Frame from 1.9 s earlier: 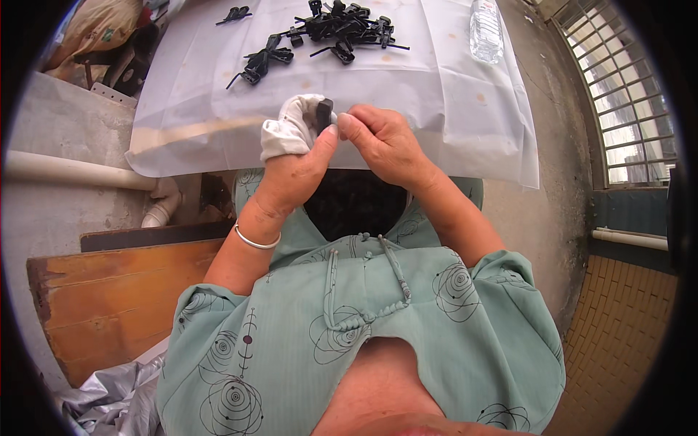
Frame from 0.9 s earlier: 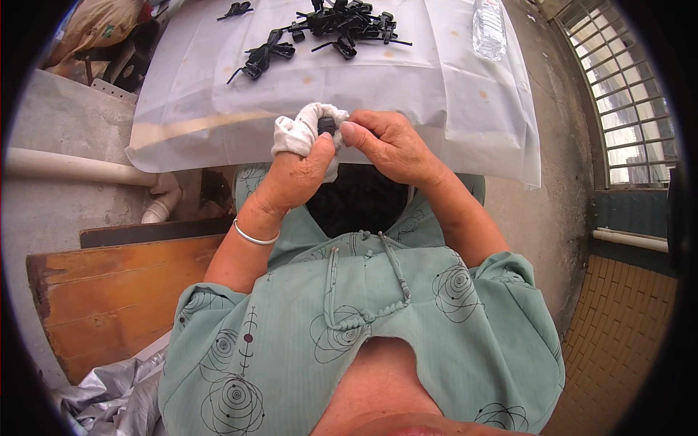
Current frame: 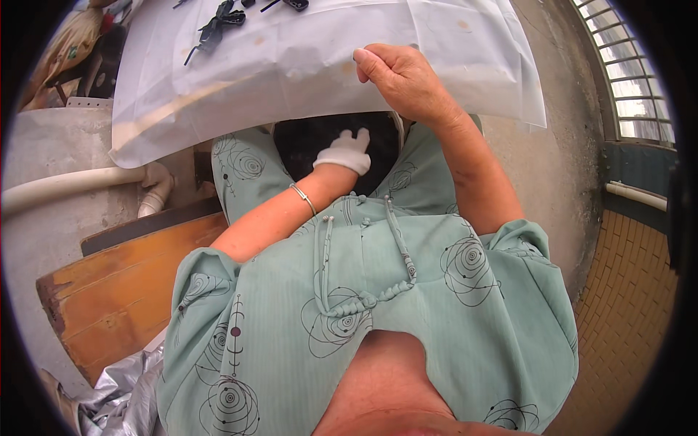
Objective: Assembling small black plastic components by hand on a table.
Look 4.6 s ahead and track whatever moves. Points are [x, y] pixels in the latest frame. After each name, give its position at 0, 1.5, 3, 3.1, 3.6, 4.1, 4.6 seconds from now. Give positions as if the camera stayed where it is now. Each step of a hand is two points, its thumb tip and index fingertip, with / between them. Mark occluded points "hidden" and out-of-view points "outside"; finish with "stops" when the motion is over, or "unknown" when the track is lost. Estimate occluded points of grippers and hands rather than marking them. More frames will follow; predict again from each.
black plastic clip part: hidden [348, 68] [301, 94] [294, 98] [285, 89] [294, 95] [302, 100]
left hand: [356, 152]/[362, 134] [325, 94]/[334, 46] [300, 107]/[296, 81] [298, 111]/[295, 88] [297, 94]/[288, 71] [298, 106]/[309, 81] [302, 106]/[300, 84]
right hand: [356, 53]/[369, 76] [341, 82]/[344, 76] [303, 94]/[307, 110] [300, 96]/[306, 112] [312, 88]/[316, 103] [307, 94]/[316, 95] [307, 90]/[324, 100]

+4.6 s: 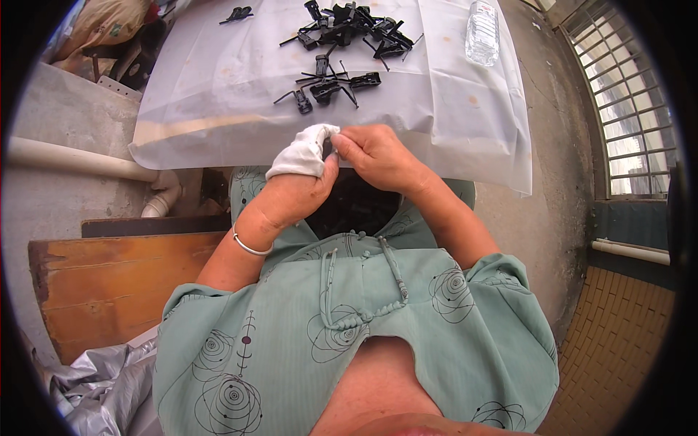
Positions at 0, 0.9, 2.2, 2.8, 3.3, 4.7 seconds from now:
black plastic clip part: hidden hidden [355, 116] [340, 128] [314, 120] [336, 137]
black plastic clip part: [365, 81] [365, 81] [365, 81] [365, 81] [365, 81] [384, 78]
left hand: [328, 152]/[329, 132] [335, 217]/[376, 212] [347, 125]/[351, 112] [340, 140]/[341, 119] [328, 129]/[326, 108] [348, 134]/[354, 121]
right hand: [335, 139]/[346, 149] [370, 184]/[359, 176] [342, 141]/[348, 130] [345, 133]/[348, 146] [355, 143]/[357, 138] [387, 113]/[393, 114]

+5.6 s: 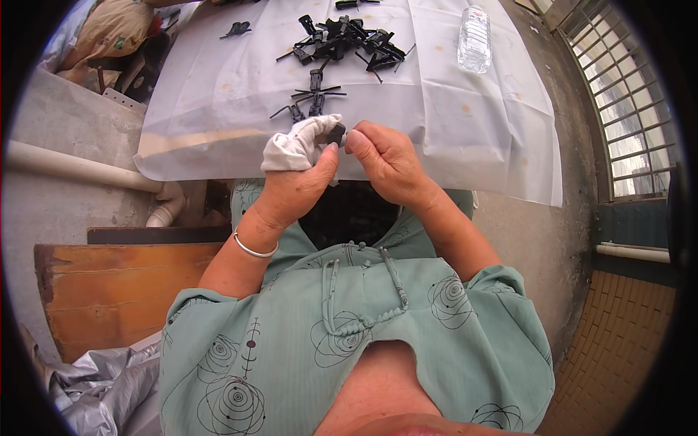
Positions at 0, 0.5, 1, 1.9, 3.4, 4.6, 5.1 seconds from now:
black plastic clip part: [336, 134] [337, 132] [331, 136] [315, 145] hidden hidden hidden
black plastic clip part: [316, 106] [316, 106] [316, 106] [316, 106] [297, 120] [316, 137] [297, 131]
left hand: [339, 149]/[340, 126] [340, 145]/[338, 120] [334, 148]/[331, 121] [320, 154]/[328, 137] [306, 125]/[303, 119] [319, 147]/[316, 127] [305, 134]/[307, 114]
right hand: [346, 135]/[354, 149] [349, 136]/[350, 153] [338, 135]/[337, 154] [326, 153]/[336, 158] [323, 155]/[322, 143] [321, 139]/[326, 153] [338, 148]/[337, 137]

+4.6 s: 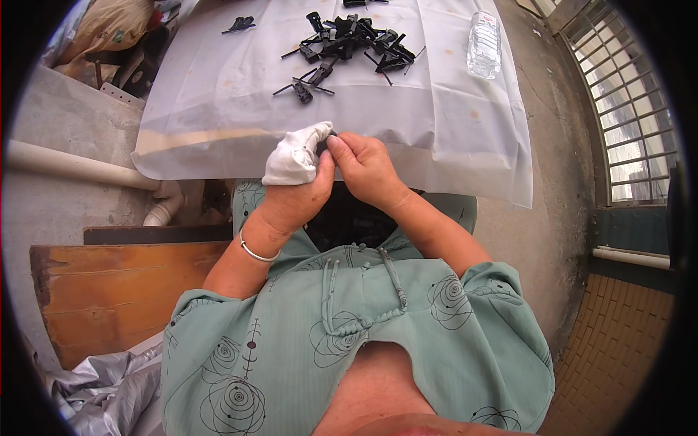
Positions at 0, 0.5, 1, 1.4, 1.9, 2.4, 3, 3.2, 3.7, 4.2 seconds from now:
black plastic clip part: [326, 141] [308, 133] [317, 143] [309, 153] hidden hidden hidden hidden hidden hidden
black plastic clip part: [302, 93] [302, 93] [302, 93] [302, 93] [305, 142] [319, 129] [322, 134] [321, 138] [310, 125] [310, 134]
left hand: [328, 150]/[325, 129] [314, 136]/[317, 115] [321, 152]/[328, 134] [310, 159]/[312, 137] [291, 139]/[302, 108] [314, 132]/[319, 116] [323, 146]/[325, 126] [324, 146]/[325, 123] [317, 138]/[315, 111] [316, 146]/[324, 130]
right hand: [329, 141]/[333, 156] [348, 152]/[346, 140] [326, 150]/[335, 158] [323, 131]/[336, 138] [320, 146]/[323, 131] [311, 169]/[307, 154] [332, 138]/[339, 147] [328, 137]/[331, 152] [338, 156]/[341, 148] [333, 138]/[339, 146]

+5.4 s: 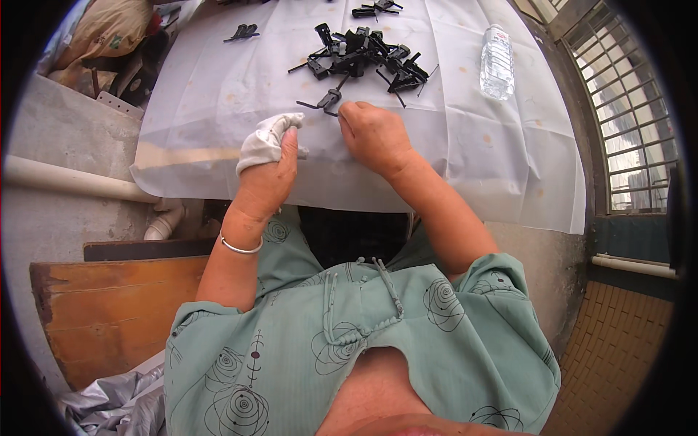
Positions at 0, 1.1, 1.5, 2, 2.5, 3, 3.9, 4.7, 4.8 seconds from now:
black plastic clip part: [329, 99] [344, 149] [339, 140] [346, 154] [350, 151] hidden hidden hidden hidden
black plastic clip part: hidden hidden hidden hidden hidden [376, 98] [353, 142] [345, 141] [341, 140]
left hand: [298, 131]/[304, 125] [344, 160]/[344, 135] [344, 148]/[339, 124] [346, 163]/[356, 138] [353, 164]/[356, 141] [347, 157]/[345, 135] [357, 158]/[356, 133] [348, 157]/[345, 131] [347, 151]/[341, 124]
right hand: [343, 119]/[349, 115] [349, 149]/[354, 163] [360, 142]/[359, 149] [358, 159]/[362, 159] [352, 155]/[357, 168] [388, 119]/[393, 116] [360, 143]/[364, 156] [349, 144]/[347, 158] [360, 147]/[357, 156]

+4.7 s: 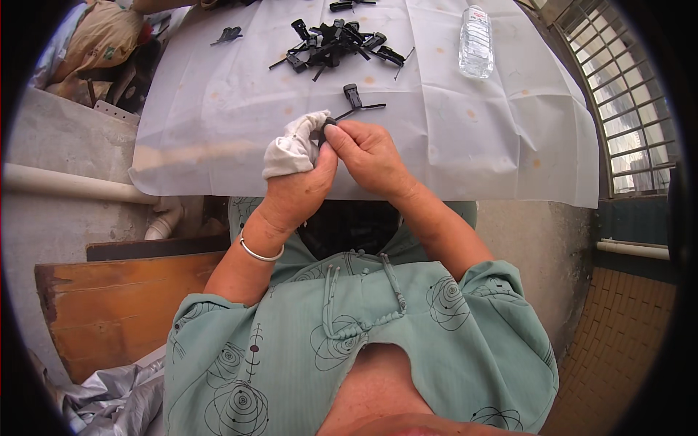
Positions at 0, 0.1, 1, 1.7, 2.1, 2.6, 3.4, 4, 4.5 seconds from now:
black plastic clip part: [352, 96] [352, 96] [352, 96] [322, 127] [340, 143] [333, 134] [329, 137] [328, 169] hidden
black plastic clip part: [390, 56] [390, 56] [390, 56] [390, 56] [390, 56] [390, 56] [390, 56] [390, 56] [347, 96]
left hand: [329, 144]/[326, 119] [328, 138]/[321, 113] [332, 148]/[338, 129] [312, 131]/[325, 124] [335, 141]/[336, 120] [335, 143]/[330, 118] [335, 150]/[347, 132] [330, 167]/[336, 147] [333, 129]/[325, 103]
right hand: [329, 131]/[330, 146] [340, 133]/[339, 143] [334, 141]/[342, 151] [348, 144]/[348, 135] [341, 127]/[353, 129] [337, 135]/[338, 150] [338, 147]/[346, 146] [369, 96]/[377, 100] [377, 116]/[374, 112]

